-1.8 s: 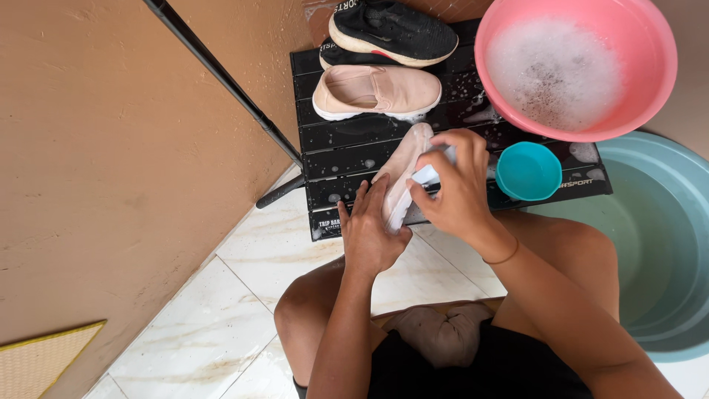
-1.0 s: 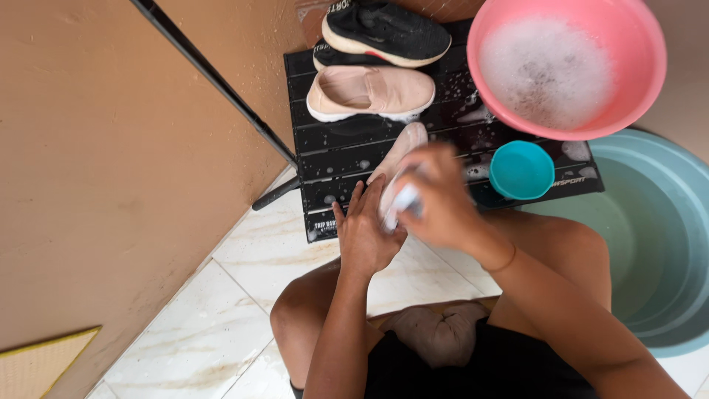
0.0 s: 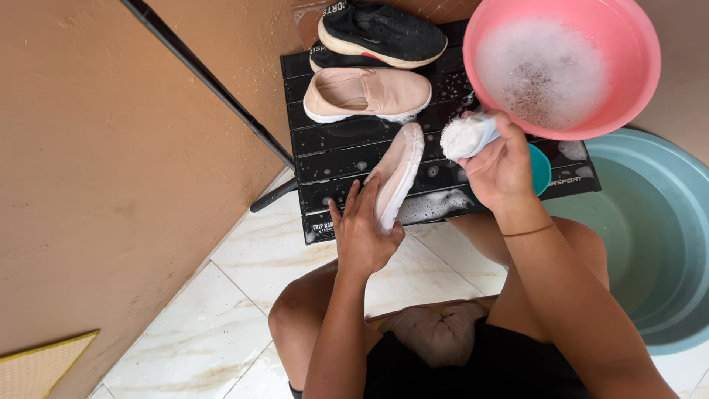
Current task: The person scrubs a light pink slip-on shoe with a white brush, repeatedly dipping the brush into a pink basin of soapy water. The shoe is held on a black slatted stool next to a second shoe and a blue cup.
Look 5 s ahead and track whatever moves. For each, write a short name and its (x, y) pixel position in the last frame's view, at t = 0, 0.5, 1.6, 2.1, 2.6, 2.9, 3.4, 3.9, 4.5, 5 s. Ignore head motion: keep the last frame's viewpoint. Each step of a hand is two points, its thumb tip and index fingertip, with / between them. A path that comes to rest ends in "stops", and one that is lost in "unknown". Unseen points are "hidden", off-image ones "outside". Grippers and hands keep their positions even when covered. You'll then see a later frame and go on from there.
white scrub brush: (469, 135) (530, 84) (424, 183) (406, 206) (408, 201) (402, 210) (400, 208) (414, 179) (400, 209) (398, 204)
right hand: (500, 117)/(487, 116) (510, 77)/(535, 62) (404, 204)/(409, 175) (393, 225)/(399, 208) (395, 216)/(397, 187) (391, 235)/(393, 213) (392, 230)/(395, 209) (401, 194)/(412, 175) (391, 235)/(396, 214) (392, 226)/(391, 203)

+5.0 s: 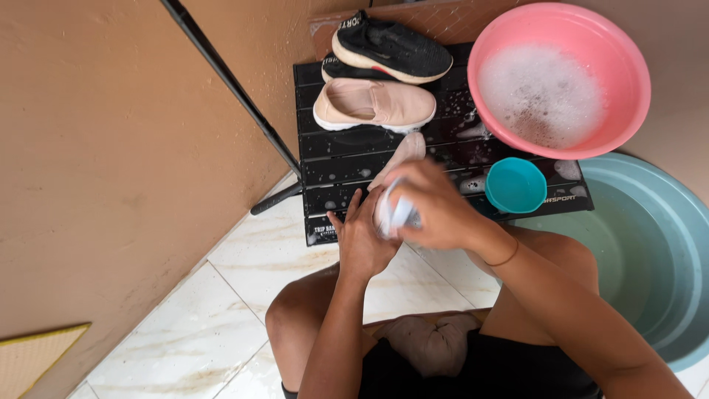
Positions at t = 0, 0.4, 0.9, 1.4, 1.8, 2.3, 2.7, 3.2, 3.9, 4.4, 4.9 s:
white scrub brush: (400, 209) (427, 166) (435, 146) (430, 152) (402, 209) (432, 161) (394, 214) (394, 214) (422, 175) (425, 170) (424, 169)
right hand: (393, 230)/(394, 207) (415, 181)/(424, 164) (422, 162)/(431, 138) (417, 168)/(426, 142) (395, 228)/(392, 207) (414, 173)/(426, 159) (387, 231)/(386, 215) (388, 232)/(390, 215) (405, 193)/(415, 178) (408, 183)/(419, 173) (406, 185)/(417, 170)

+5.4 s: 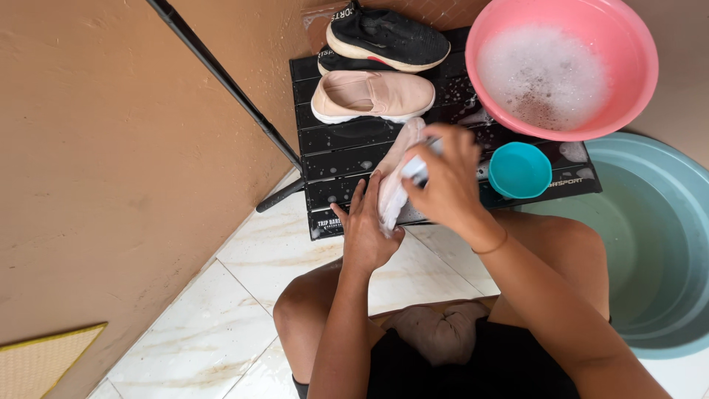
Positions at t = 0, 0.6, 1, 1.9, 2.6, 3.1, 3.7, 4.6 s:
light pink slip-on shoe: (395, 175) (396, 176) (401, 178) (426, 180) (419, 175) stops
white scrub brush: (420, 162) (459, 134) (509, 139) (428, 218) (441, 174) (422, 205) (441, 171) (430, 187)
left hand: (399, 232)/(378, 171) (397, 233)/(375, 172) (402, 231)/(378, 175) (430, 234)/(414, 190) (421, 229)/(406, 191) (429, 220)/(406, 190) (419, 220)/(402, 190) (420, 220)/(400, 186)
right hand: (407, 181)/(412, 167) (441, 139)/(459, 126) (536, 127)/(526, 120) (410, 239)/(412, 205) (422, 198)/(434, 179) (411, 223)/(415, 204) (426, 186)/(435, 171) (419, 198)/(426, 183)

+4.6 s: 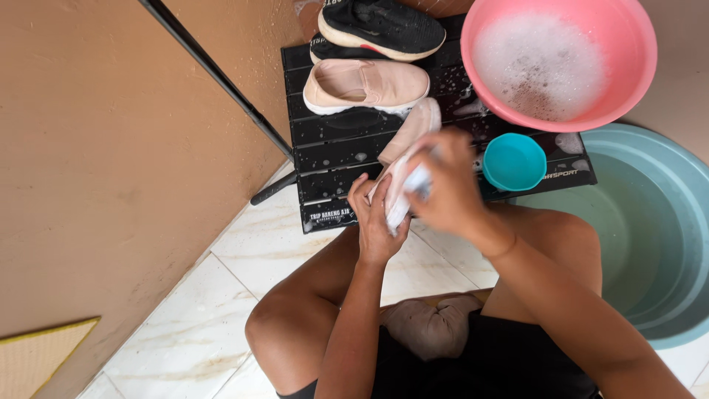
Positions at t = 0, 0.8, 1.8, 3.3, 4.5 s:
white scrub brush: (418, 178) (447, 143) (431, 157) (435, 154) (462, 122)
right hand: (407, 189)/(413, 175) (425, 153)/(443, 134) (417, 169)/(424, 154) (419, 169)/(427, 157) (444, 127)/(460, 110)

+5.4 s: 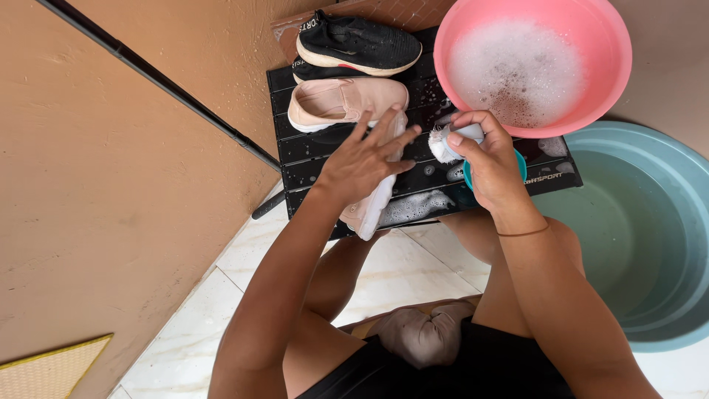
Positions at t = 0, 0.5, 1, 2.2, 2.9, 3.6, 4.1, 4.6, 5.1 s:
light pink slip-on shoe: (374, 181) (368, 192) (364, 204) stops
white scrub brush: (455, 141) (448, 146) (407, 164) (404, 162) (404, 164) (383, 186) (393, 167) (399, 156) (400, 154)
left hand: (383, 167)/(410, 167) (358, 207)/(352, 187) (353, 221)/(343, 205) (361, 206)/(354, 188) (363, 209)/(356, 190) stops
right hand: (449, 135)/(457, 122) (439, 143)/(449, 126) (389, 168)/(409, 142) (388, 173)/(403, 151) (388, 166)/(403, 151) (363, 204)/(377, 172) (377, 177)/(393, 153) (388, 166)/(398, 144) (386, 161)/(399, 139)

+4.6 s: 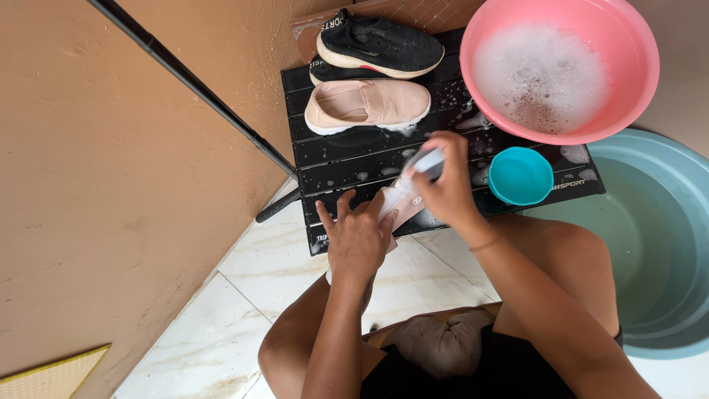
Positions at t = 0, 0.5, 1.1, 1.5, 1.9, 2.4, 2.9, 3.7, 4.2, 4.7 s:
white scrub brush: (425, 162) (426, 159) (408, 183) (423, 162) (403, 191) (400, 192) (414, 176) (411, 182) (422, 182) (425, 180)
right hand: (413, 171)/(426, 150) (411, 167)/(426, 145) (393, 195)/(400, 167) (410, 172)/(418, 145) (386, 211)/(385, 177) (384, 211)/(385, 175) (401, 190)/(405, 155) (393, 198)/(400, 160) (405, 192)/(416, 162) (408, 187)/(418, 159)

